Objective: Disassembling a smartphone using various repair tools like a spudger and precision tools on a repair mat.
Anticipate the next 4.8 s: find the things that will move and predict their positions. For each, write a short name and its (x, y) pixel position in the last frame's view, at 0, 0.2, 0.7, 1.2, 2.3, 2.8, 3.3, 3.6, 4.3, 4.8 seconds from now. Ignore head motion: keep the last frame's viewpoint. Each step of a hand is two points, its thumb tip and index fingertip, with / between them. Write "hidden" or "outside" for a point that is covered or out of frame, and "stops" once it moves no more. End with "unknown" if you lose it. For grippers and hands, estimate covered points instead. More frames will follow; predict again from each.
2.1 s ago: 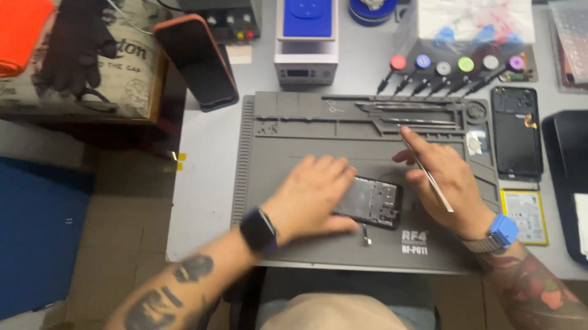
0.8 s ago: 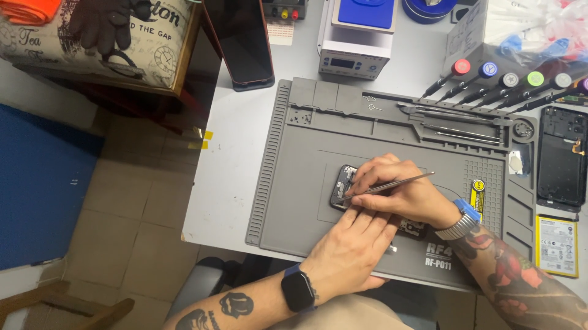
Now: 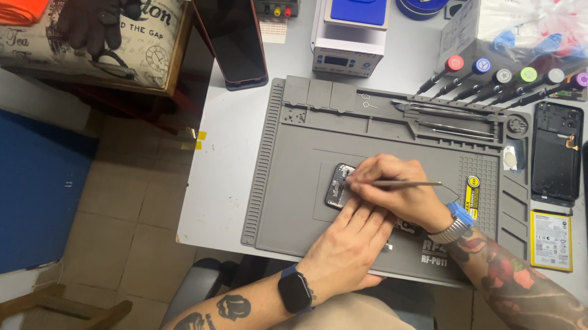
metal tweezers: (393, 183) (394, 182) (393, 182) (397, 177) (392, 189) (390, 187) (387, 202) (398, 207) (458, 206) (472, 216)
left hand: (379, 278)/(393, 212) (379, 279)/(394, 212) (380, 278)/(394, 212) (379, 279)/(394, 212) (356, 267)/(376, 212) (360, 268)/(376, 211) (360, 274)/(375, 217) (391, 283)/(373, 215) (408, 264)/(377, 211) (384, 229)/(373, 215)
right hand: (355, 188)/(365, 186) (357, 183)/(368, 184) (357, 185)/(370, 184) (359, 172)/(371, 176) (352, 190)/(361, 189) (351, 188)/(363, 189) (350, 197)/(356, 195) (361, 192)/(371, 197) (411, 194)/(425, 200) (426, 199)/(441, 205)

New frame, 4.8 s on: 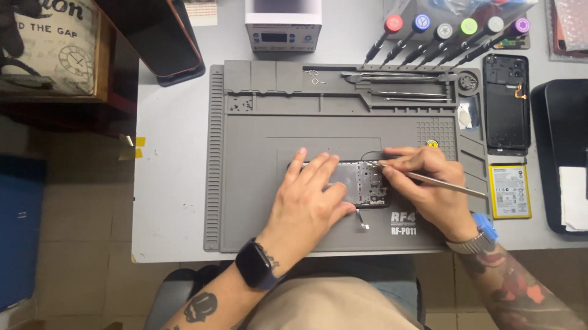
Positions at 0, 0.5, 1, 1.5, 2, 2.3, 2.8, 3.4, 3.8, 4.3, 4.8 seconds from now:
opened smartphone frame: (340, 184) (343, 184) (340, 185) (348, 192) (335, 195) (340, 197) (368, 197) stops
metal tweezers: (432, 181) (441, 209) (470, 214) (449, 203) (401, 156) (446, 166) (371, 167) (364, 169) (360, 170) (491, 137) (407, 176)
small blue circuit board with black cable: (404, 180) (404, 180) (404, 180) (403, 174) (368, 145) stops
left hand: (351, 208)/(336, 196) (351, 209)/(346, 172) (349, 210)/(346, 170) (366, 209)/(344, 169) (365, 189)/(332, 156) (336, 244)/(330, 225) (366, 253)/(362, 237) (341, 260)/(362, 200) stops
right hand: (387, 171)/(402, 175) (404, 182)/(416, 193) (433, 191)/(444, 178) (424, 180)/(421, 166) (375, 158)/(382, 133) (456, 149)/(439, 119) (378, 173)/(372, 160) (369, 172)/(359, 161) (365, 174)/(356, 164) (451, 148)/(448, 135) (358, 166)/(361, 163)

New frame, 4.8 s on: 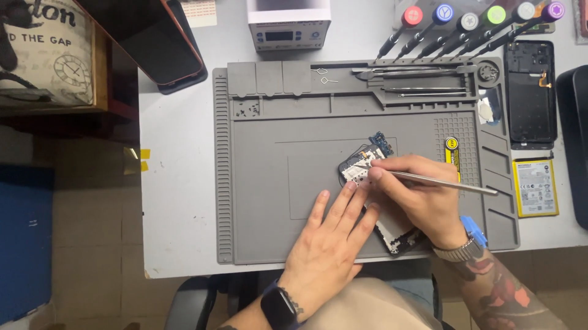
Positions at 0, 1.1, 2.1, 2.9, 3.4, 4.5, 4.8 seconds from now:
metal tweezers: (427, 180) (414, 181) (413, 181) (429, 182) (397, 236) stops
left hand: (360, 265)/(376, 203) (360, 265)/(376, 203) (359, 266)/(377, 204) (355, 157)/(334, 163) (350, 153)/(335, 165) (337, 157)/(328, 166) (345, 155)/(326, 162)
right hand: (374, 170)/(376, 167) (368, 167)/(369, 165) (365, 169)/(367, 168) (389, 155)/(384, 145) (370, 217)/(376, 200) stops

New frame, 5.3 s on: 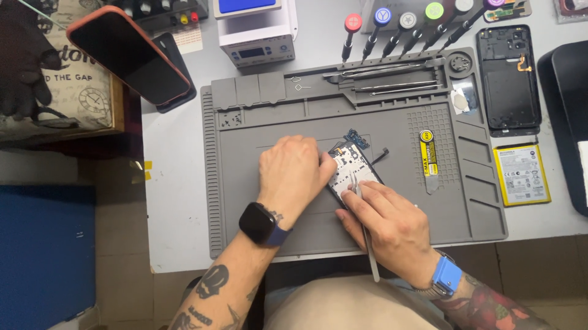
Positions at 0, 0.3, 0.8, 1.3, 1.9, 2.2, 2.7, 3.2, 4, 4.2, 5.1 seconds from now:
metal tweezers: (365, 227) (379, 226) (392, 177) (382, 171) (382, 173) (380, 170) (389, 171) (383, 170) (389, 170) (405, 177) (406, 186)
small blue circuit board with black cable: (356, 139) (356, 139) (356, 139) (356, 139) (356, 139) (356, 139) (356, 139) (356, 139) (356, 139) (356, 139) (342, 142)
left hand: (322, 154)/(309, 162) (289, 167)/(286, 170) (354, 264)/(365, 198) (341, 263)/(359, 206) (341, 261)/(359, 204) (342, 262)/(360, 205) (341, 261)/(359, 205) (341, 261)/(358, 206) (343, 262)/(359, 204) (351, 252)/(359, 199) (326, 137)/(332, 129)
right hand: (339, 208)/(346, 195) (360, 199)/(357, 185) (353, 167)/(361, 153) (341, 165)/(345, 163) (342, 164)/(348, 164) (338, 167)/(342, 162) (346, 161)/(352, 160) (340, 166)/(345, 162) (345, 161)/(350, 159) (359, 162)/(367, 159) (380, 173)/(387, 160)

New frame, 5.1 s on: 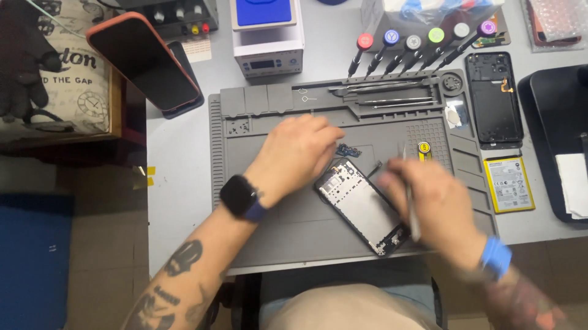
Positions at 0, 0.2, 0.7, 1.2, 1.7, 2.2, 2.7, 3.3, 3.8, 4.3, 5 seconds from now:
opened smartphone frame: (365, 206) (358, 203) (367, 196) (360, 183) (359, 185) (359, 185) (359, 185) (359, 185) (359, 185) (359, 185) (352, 192)
metal tweezers: (409, 192) (388, 221) (400, 219) (391, 189) (367, 150) (374, 152) (376, 150) (374, 167) (429, 180) (460, 198) (435, 188)
small blue circuit board with black cable: (347, 150) (355, 152) (307, 151) (295, 235) (294, 230) stops
left hand: (333, 145)/(339, 138) (356, 152)/(344, 150) (304, 157)/(306, 149) (300, 228)/(296, 229) (362, 266)/(365, 198) (359, 265)/(365, 198) (361, 264)/(364, 198) (360, 265)/(365, 198) (362, 266)/(367, 198) (367, 263)/(368, 199) (365, 203)/(358, 175)
right hand: (384, 181)/(390, 168) (345, 242)/(377, 205) (363, 223)/(389, 199) (364, 216)/(367, 172) (337, 160)/(337, 149) (336, 162)/(339, 159) (338, 157)/(340, 155) (338, 157)/(340, 157) (387, 168)/(397, 173) (416, 180)/(424, 184) (396, 177)/(402, 173)

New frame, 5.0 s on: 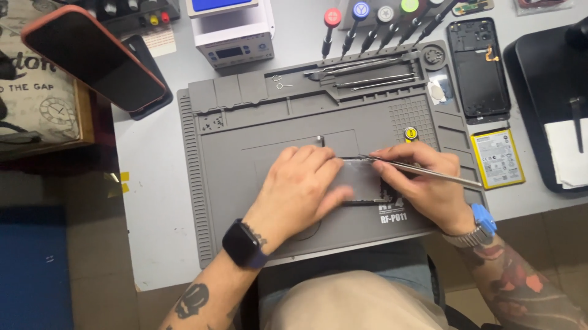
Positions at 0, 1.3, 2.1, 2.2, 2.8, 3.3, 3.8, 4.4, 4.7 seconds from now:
metal tweezers: (419, 171) (399, 219) (418, 227) (431, 231) (481, 119) (376, 66) (356, 71) (361, 71) (361, 71)
left hand: (349, 192)/(340, 164) (342, 157)/(341, 148) (356, 140)/(341, 137) (354, 139)/(347, 136) (281, 143)/(267, 159) (265, 142)/(255, 159) (266, 142)/(253, 161) (271, 148)/(258, 165) (274, 148)/(260, 166)
right hand: (379, 162)/(384, 157) (371, 209)/(366, 196) (394, 219)/(379, 195) (404, 222)/(387, 192) (436, 123)/(435, 98) (399, 60)/(436, 55) (374, 79)/(397, 69) outside outside

